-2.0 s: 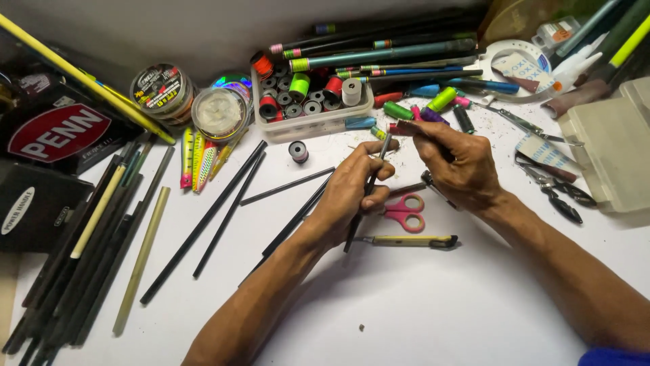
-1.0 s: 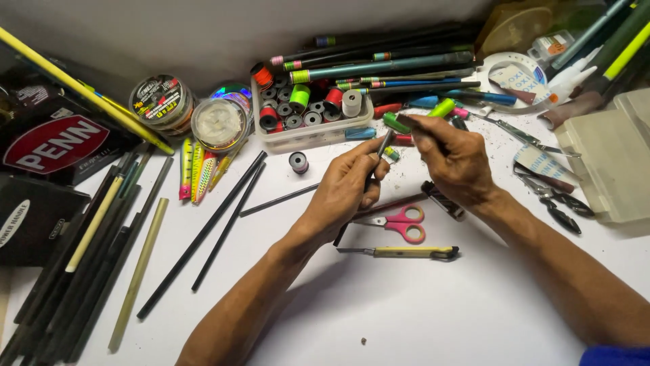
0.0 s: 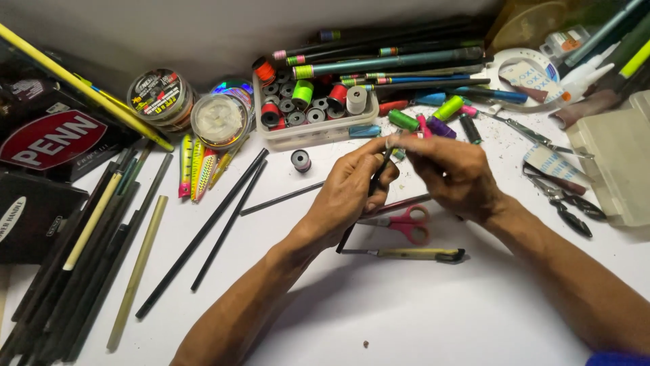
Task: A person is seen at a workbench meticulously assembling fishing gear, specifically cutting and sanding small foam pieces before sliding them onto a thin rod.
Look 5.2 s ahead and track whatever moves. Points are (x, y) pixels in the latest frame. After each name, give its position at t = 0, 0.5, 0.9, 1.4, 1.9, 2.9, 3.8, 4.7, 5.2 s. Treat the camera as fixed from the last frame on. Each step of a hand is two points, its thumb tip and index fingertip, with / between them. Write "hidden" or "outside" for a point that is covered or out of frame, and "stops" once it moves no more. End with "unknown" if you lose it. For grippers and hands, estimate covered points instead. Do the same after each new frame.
short black rod section: (368, 193) (375, 190) (384, 189) (386, 186) (361, 172) (370, 185) (365, 183) stops
folded sandpaper piece: (408, 139) (443, 171) (456, 195) stops
lime green thread spool: (448, 108) (448, 108) (448, 108) (448, 108) (448, 108) (448, 108) (472, 91) hidden hidden
thin metallic blue rod: (422, 79) (422, 79) (422, 79) (422, 79) (422, 79) (422, 79) (422, 79) (422, 79) (436, 81)
left hand: (379, 159)/(407, 138) (389, 158)/(410, 140) (397, 169)/(396, 125) (403, 169)/(392, 128) (376, 138)/(385, 139) (377, 151)/(407, 134) (374, 152)/(399, 142) (375, 155)/(397, 146) (376, 157)/(398, 149)
right hand: (403, 150)/(387, 137) (447, 177)/(450, 169) (399, 151)/(399, 144) (430, 109)/(417, 130) (481, 80)/(473, 114) (473, 114)/(463, 82) (475, 99)/(472, 69) (429, 111)/(438, 91) (431, 115)/(434, 96)

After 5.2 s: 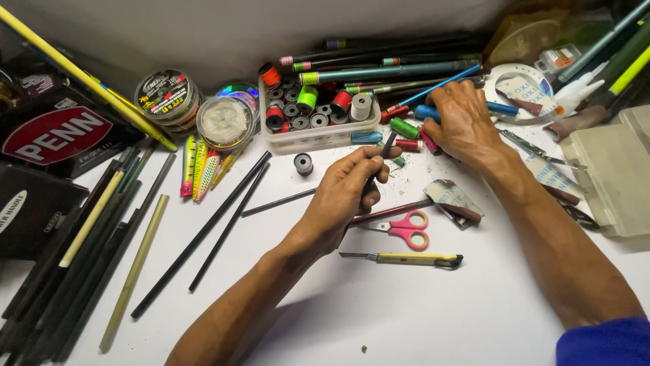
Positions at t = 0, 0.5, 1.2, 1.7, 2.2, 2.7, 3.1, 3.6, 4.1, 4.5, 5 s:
short black rod section: (366, 189) (350, 181) (346, 165) (379, 167) (352, 163) (344, 154) (340, 155) (341, 158) (339, 157) (341, 157) (350, 167)
folded sandpaper piece: (453, 199) (453, 199) (453, 199) (453, 199) (453, 199) (449, 194) (479, 194) (544, 192) stops
blue thread spool: (428, 113) (440, 97) (460, 116) (442, 139) (409, 134) (397, 127) (393, 128) (393, 131) (390, 128) (391, 130) (397, 145)
pink-handled scissors: (402, 229) (402, 229) (402, 229) (402, 229) (402, 229) (402, 229) (402, 229) (402, 229) (426, 218) (446, 209) (475, 196)
yellow utility knife: (408, 259) (408, 259) (408, 259) (408, 259) (408, 259) (408, 259) (408, 259) (408, 259) (397, 259) (417, 216) (459, 194)
dark lighter: (457, 218) (457, 218) (457, 218) (457, 218) (457, 218) (455, 208) (453, 199) stops
dark red rod section: (382, 213) (382, 213) (382, 213) (382, 213) (382, 213) (382, 213) (382, 213) (345, 221) (281, 216) stops
thin metallic blue rod: (435, 88) (439, 93) (448, 103) stops
left hand: (377, 160)/(398, 153) (379, 161)/(390, 154) (375, 129)/(375, 159) (435, 151)/(431, 136) (395, 139)/(392, 134) (378, 127)/(378, 133) (377, 129)/(379, 132) (380, 133)/(380, 128) (377, 129)/(377, 126) (380, 131)/(379, 128) (388, 144)/(386, 143)
right hand: (429, 123)/(432, 105) (438, 103)/(448, 94) (462, 105)/(462, 119) (447, 117)/(428, 124) (497, 72)/(504, 101) (435, 223)/(430, 183) (440, 211)/(437, 185) (381, 206)/(377, 206) (372, 258)/(364, 236) (417, 230)/(410, 212) (444, 184)/(442, 161)

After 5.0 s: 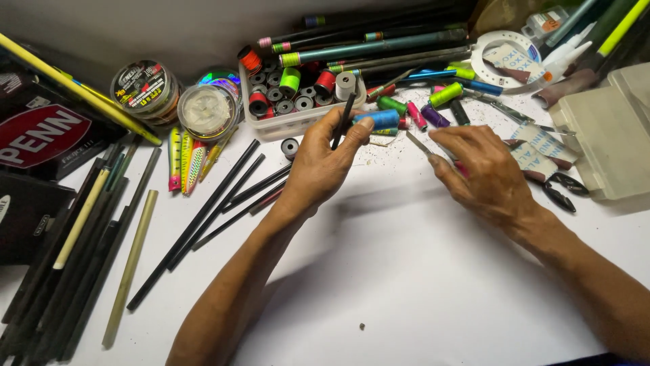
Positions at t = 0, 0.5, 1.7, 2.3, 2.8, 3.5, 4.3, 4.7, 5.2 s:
short black rod section: (334, 147) (333, 147) (311, 136) (241, 111) (322, 145) (286, 131) (259, 116) (285, 140) (345, 155)
blue thread spool: (377, 120) (383, 112) (403, 113) (418, 120) (441, 93) (416, 140) (420, 138) (410, 154) (422, 160)
yellow utility knife: (447, 168) (462, 175) stops
left hand: (370, 121)/(369, 120) (367, 115)/(368, 117) (327, 94)/(332, 104) (260, 66)/(263, 59) (366, 125)/(365, 133) (341, 114)/(342, 95) (308, 88)/(316, 92) (339, 104)/(350, 105) (375, 133)/(387, 146)
right hand: (431, 158)/(429, 136) (398, 101)/(382, 91) (416, 119)/(407, 101) (431, 125)/(421, 111) (456, 98)/(447, 73) (432, 144)/(418, 130) (433, 148)/(414, 134) (416, 154)/(392, 127) (400, 140)/(396, 138)

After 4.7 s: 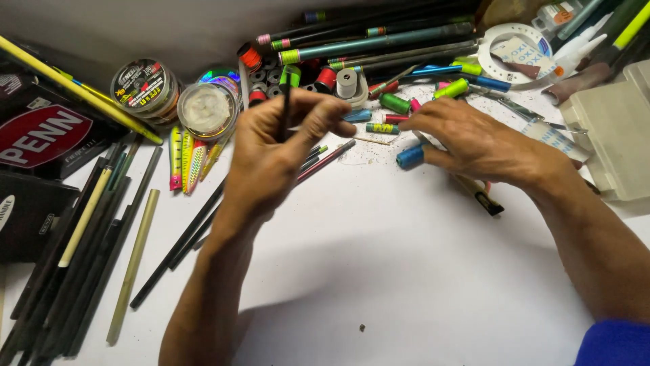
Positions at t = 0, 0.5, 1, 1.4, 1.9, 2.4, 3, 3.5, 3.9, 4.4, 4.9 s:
short black rod section: (281, 144) (346, 157) (365, 179) (365, 182) (363, 179) (363, 182) (362, 181) (357, 177) (352, 176) (348, 170) (350, 169)
blue thread spool: (413, 157) (424, 167) stops
left hand: (338, 107)/(349, 107) (377, 135)/(390, 148) (392, 138)/(397, 160) (396, 139)/(406, 158) (396, 137)/(423, 157) (391, 136)/(410, 146) (391, 134)/(413, 150) (384, 134)/(400, 155) (383, 137)/(388, 168) (375, 130)/(380, 162) (376, 129)/(381, 163)
right hand: (420, 154)/(396, 126) (403, 141)/(399, 140) (407, 137)/(409, 127) (409, 123)/(412, 113) (411, 120)/(414, 112) (417, 112)/(421, 104) (419, 110)/(422, 103) (414, 116)/(417, 110) (413, 118)/(414, 110) (411, 139)/(411, 132) (410, 154)/(404, 149)

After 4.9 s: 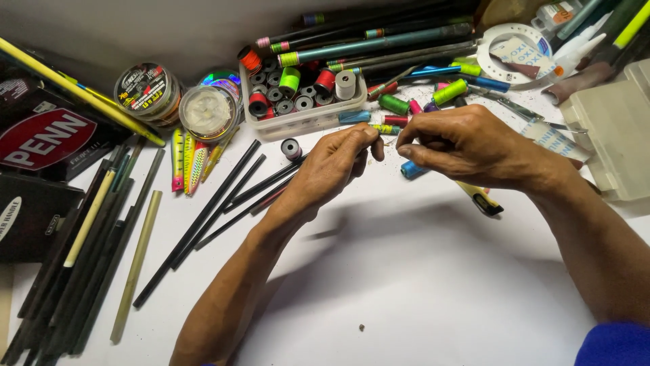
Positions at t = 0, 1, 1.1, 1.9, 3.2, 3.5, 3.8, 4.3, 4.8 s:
short black rod section: (347, 169) hidden hidden (365, 174) hidden hidden (361, 175) (358, 182) (349, 164)
left hand: (372, 128)/(378, 163) (379, 136)/(380, 160) (377, 134)/(379, 160) (394, 150)/(402, 176) (376, 132)/(384, 148) (377, 135)/(382, 154) (386, 141)/(390, 164) (390, 152)/(381, 159) (381, 135)/(369, 148)

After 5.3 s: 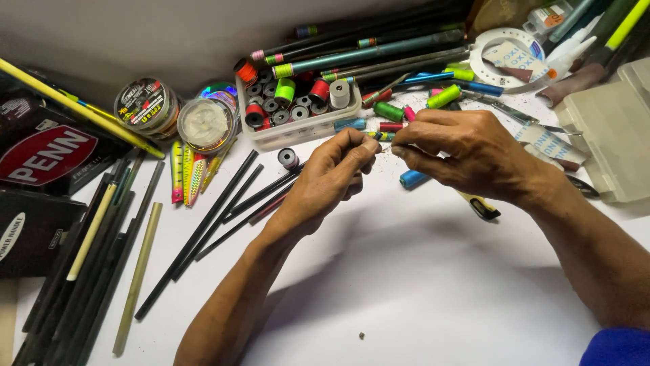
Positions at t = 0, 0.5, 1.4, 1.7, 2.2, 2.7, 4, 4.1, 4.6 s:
left hand: (374, 142)/(368, 159) (379, 146)/(365, 151) (375, 143)/(370, 155) (367, 139)/(382, 151) (370, 140)/(374, 154) (372, 141)/(370, 151) (371, 141)/(364, 140) stops
right hand: (399, 153)/(393, 146) (396, 159)/(391, 153) (400, 147)/(395, 139) (400, 146)/(394, 137) (399, 145)/(394, 134) (398, 146)/(394, 136) (406, 140)/(393, 130) stops

